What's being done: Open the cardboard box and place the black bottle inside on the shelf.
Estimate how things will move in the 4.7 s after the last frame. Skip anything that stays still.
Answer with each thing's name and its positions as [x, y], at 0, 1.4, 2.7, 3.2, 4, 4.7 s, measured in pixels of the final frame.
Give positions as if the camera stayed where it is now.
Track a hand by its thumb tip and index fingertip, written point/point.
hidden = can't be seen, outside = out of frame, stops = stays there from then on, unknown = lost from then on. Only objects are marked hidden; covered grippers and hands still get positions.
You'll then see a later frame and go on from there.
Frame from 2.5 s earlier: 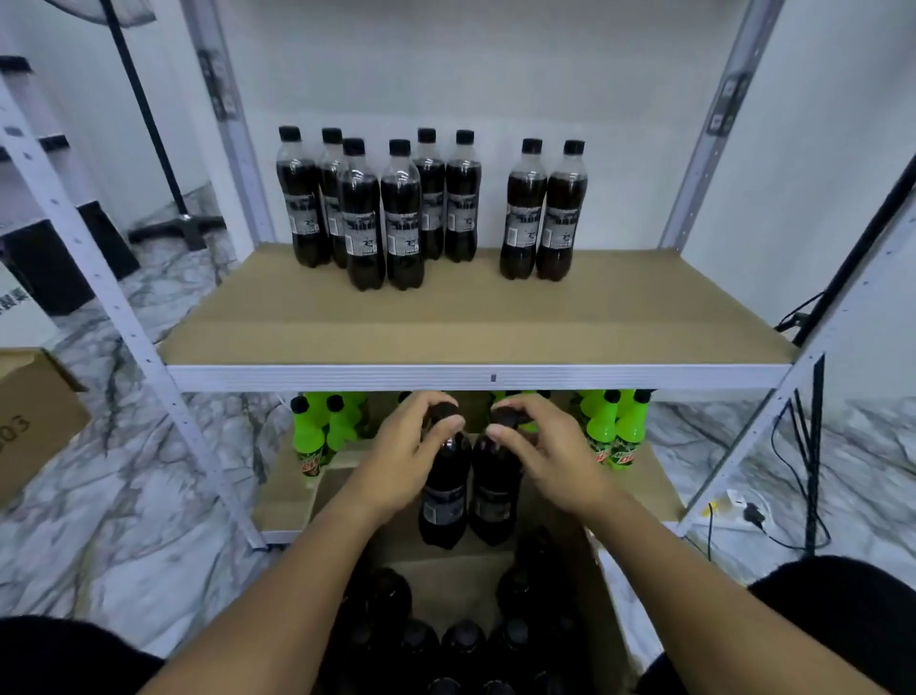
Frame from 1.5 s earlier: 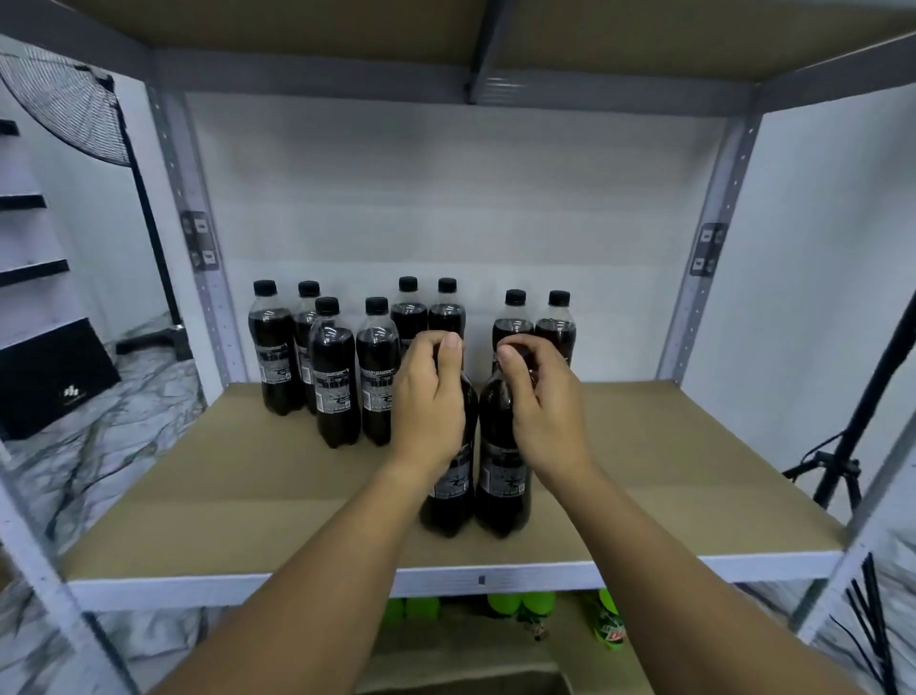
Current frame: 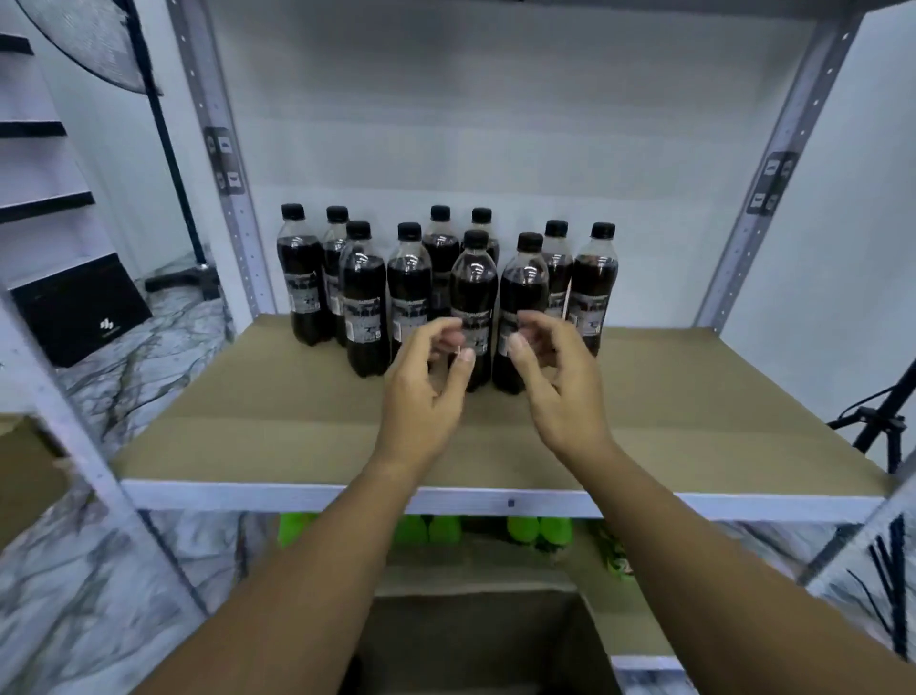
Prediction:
black cola bottle: hidden outside [252, 394] [266, 365] [244, 331] [244, 331]
black cola bottle: hidden outside [297, 387] [298, 359] [298, 336] [298, 336]
left hand: [467, 353]/[461, 325] outside [185, 257]/[175, 265] [206, 247]/[209, 253] [216, 248]/[194, 232] [337, 628]/[332, 606]
right hand: [514, 339]/[518, 317] outside [250, 263]/[251, 251] [274, 258]/[273, 254] [279, 244]/[304, 221] [455, 601]/[468, 567]

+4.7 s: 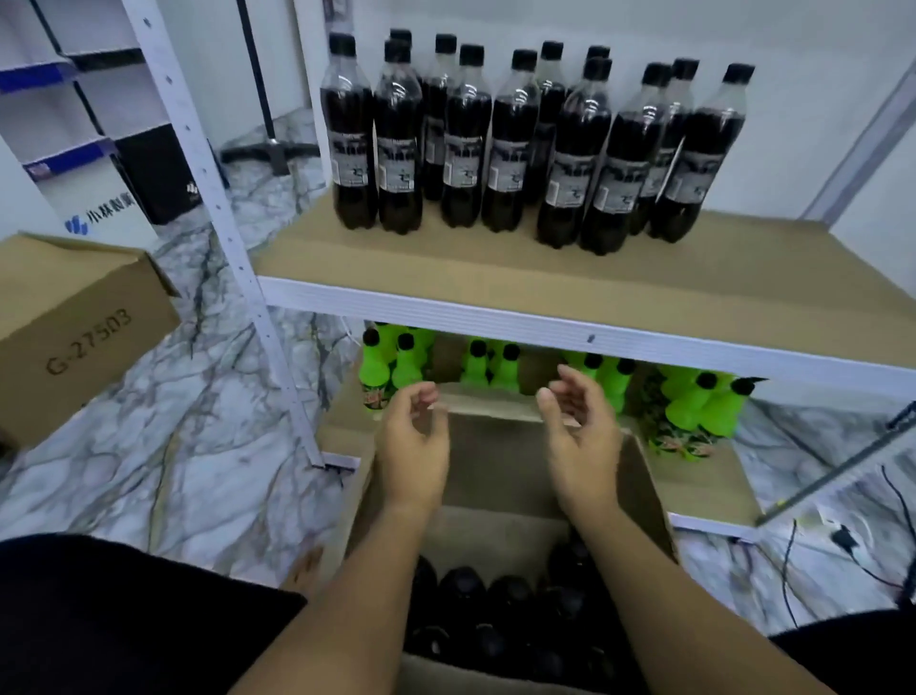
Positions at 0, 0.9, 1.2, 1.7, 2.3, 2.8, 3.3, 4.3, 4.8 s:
black cola bottle: hidden [414, 476] [430, 476] [520, 409] [551, 223] [535, 205] [518, 183] stops
black cola bottle: hidden [599, 539] [600, 523] [597, 416] [606, 242] [579, 226] [559, 199] [562, 190] [562, 190]
left hand: [439, 406]/[436, 389] [427, 468]/[403, 463] [443, 464]/[428, 464] [541, 333]/[519, 332] [597, 60]/[564, 69] [568, 78]/[542, 87] [536, 75]/[523, 79] [518, 358]/[517, 336] [519, 617]/[527, 555]
right hand: [542, 396]/[556, 373] [590, 523]/[605, 519] [596, 510]/[608, 508] [627, 356]/[641, 356] [650, 56]/[671, 75] [612, 75]/[624, 94] [580, 70]/[592, 83] [564, 346]/[582, 324] [572, 563]/[585, 515]

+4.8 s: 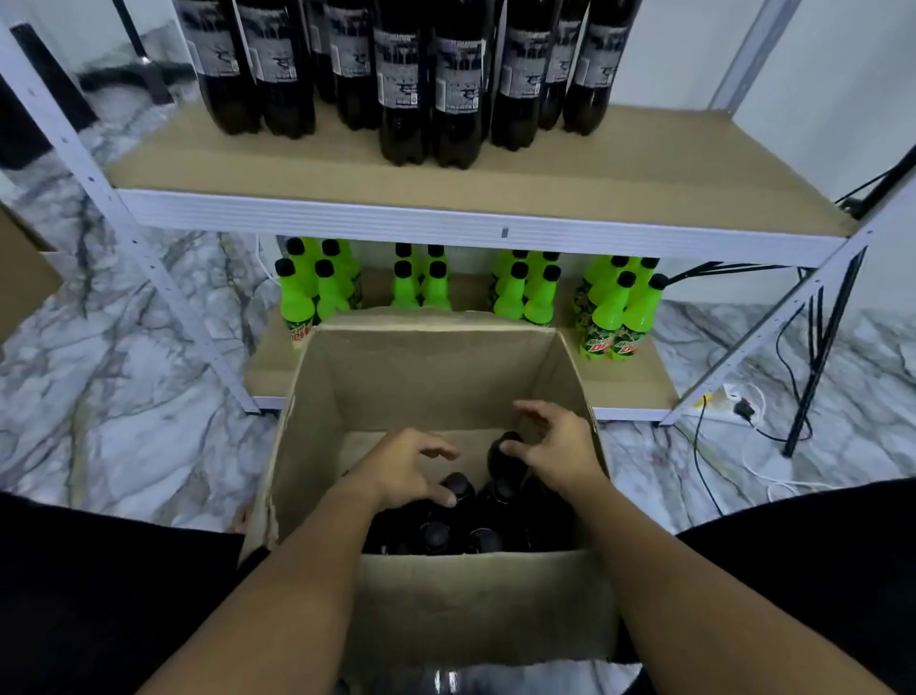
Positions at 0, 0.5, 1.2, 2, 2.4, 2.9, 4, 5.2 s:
black cola bottle: [457, 494] [455, 496] [473, 435] [670, 108] [691, 96] [683, 82] [686, 24] [686, 24]
black cola bottle: [508, 459] [509, 456] [520, 419] [767, 95] [773, 79] [745, 74] [728, 46] [728, 46]
left hand: [455, 505]/[460, 452] [457, 508]/[464, 475] [489, 400]/[487, 384] outside outside outside outside [421, 517]/[427, 470]
right hand: [502, 451]/[512, 408] [510, 463]/[511, 436] [526, 390]/[534, 372] outside outside outside outside [490, 514]/[492, 472]

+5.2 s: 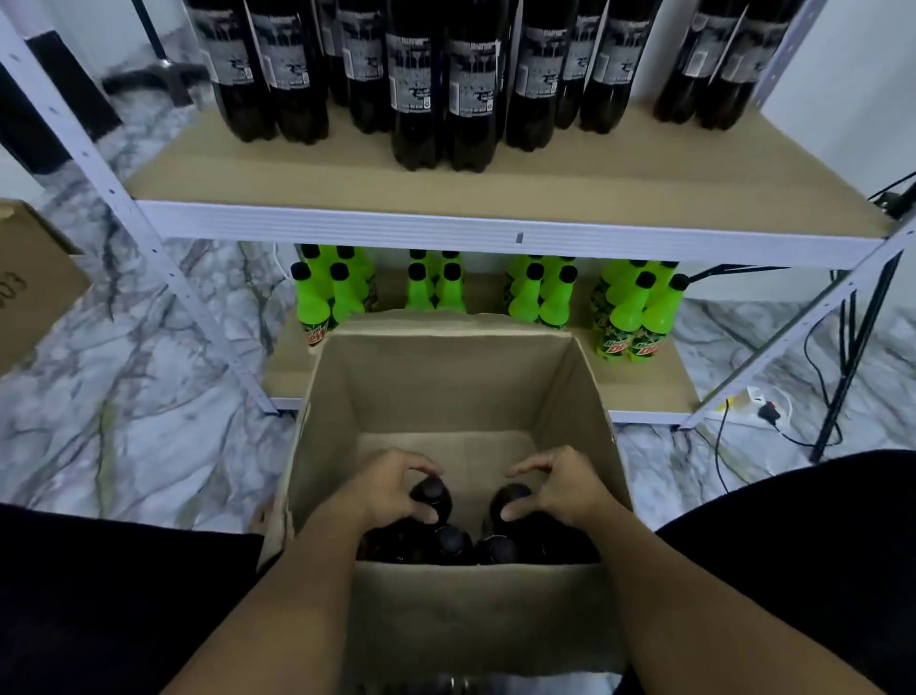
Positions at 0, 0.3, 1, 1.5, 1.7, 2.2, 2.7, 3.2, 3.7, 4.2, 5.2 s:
black cola bottle: [431, 500] [430, 502] [487, 409] outside outside outside outside outside outside stops
black cola bottle: [511, 507] [511, 511] [539, 427] [793, 53] outside outside [784, 1] outside outside stops
black cola bottle: [497, 550] [497, 550] [497, 550] hidden hidden hidden hidden hidden hidden hidden [506, 569]
left hand: [433, 523]/[440, 475] [436, 515]/[444, 476] [476, 381]/[481, 361] outside outside outside outside outside outside [572, 284]/[573, 255] [441, 567]/[473, 535]
right hand: [503, 522]/[505, 479] [517, 532]/[510, 490] [525, 386]/[531, 364] outside outside outside outside outside outside [597, 285]/[606, 252] [521, 577]/[479, 553]

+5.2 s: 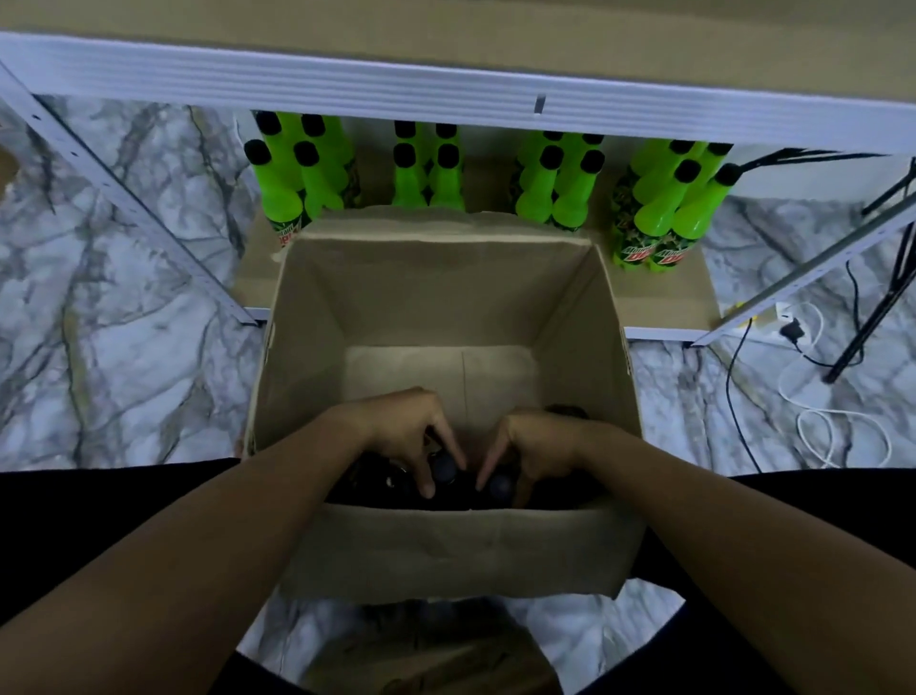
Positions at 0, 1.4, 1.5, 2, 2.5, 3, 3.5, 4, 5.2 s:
black cola bottle: [444, 470] outside outside outside outside outside stops
black cola bottle: [499, 484] outside outside outside outside outside stops
black cola bottle: hidden hidden hidden hidden hidden hidden [367, 425] [377, 420] outside
black cola bottle: [559, 426] [559, 426] [559, 426] [559, 426] [559, 426] [559, 426] [559, 426] [553, 427] outside
left hand: [431, 496]/[466, 463] outside outside outside outside outside [349, 443]/[398, 394] [368, 428]/[398, 401] outside
right hand: [516, 506]/[472, 481] outside outside outside outside [718, 64]/[730, 6] [583, 423]/[521, 410] [575, 424]/[534, 411] outside

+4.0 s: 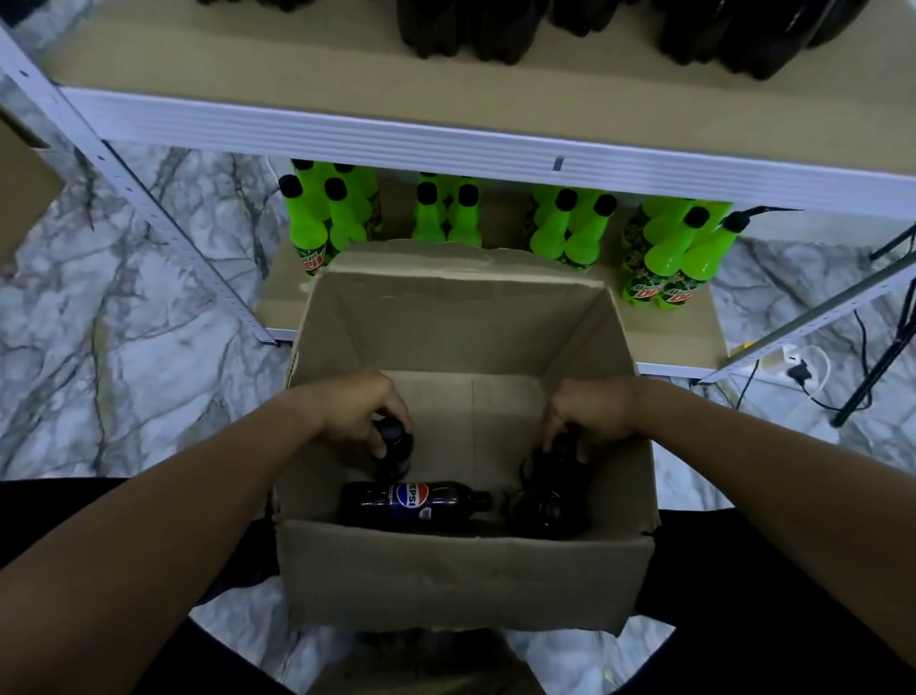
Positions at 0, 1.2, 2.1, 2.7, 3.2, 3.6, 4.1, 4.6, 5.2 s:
black cola bottle: [391, 444] [797, 1] outside outside stops
black cola bottle: [561, 459] [856, 41] outside outside outside stops
black cola bottle: [415, 503] [415, 503] [415, 503] [415, 503] [415, 503] [415, 503] [415, 503] [433, 503] [428, 414]
black cola bottle: [545, 513] [545, 513] [545, 513] [545, 513] [545, 513] [545, 513] [545, 513] [551, 515] [515, 444]
left hand: [382, 451]/[411, 426] outside outside outside outside [660, 206]/[683, 174] [442, 489]/[466, 449] [443, 525]/[458, 493] [410, 433]/[466, 378]
right hand: [582, 458]/[543, 443] outside outside outside outside [698, 246]/[696, 205] [584, 469]/[518, 472] [583, 523]/[533, 518] [545, 434]/[512, 402]

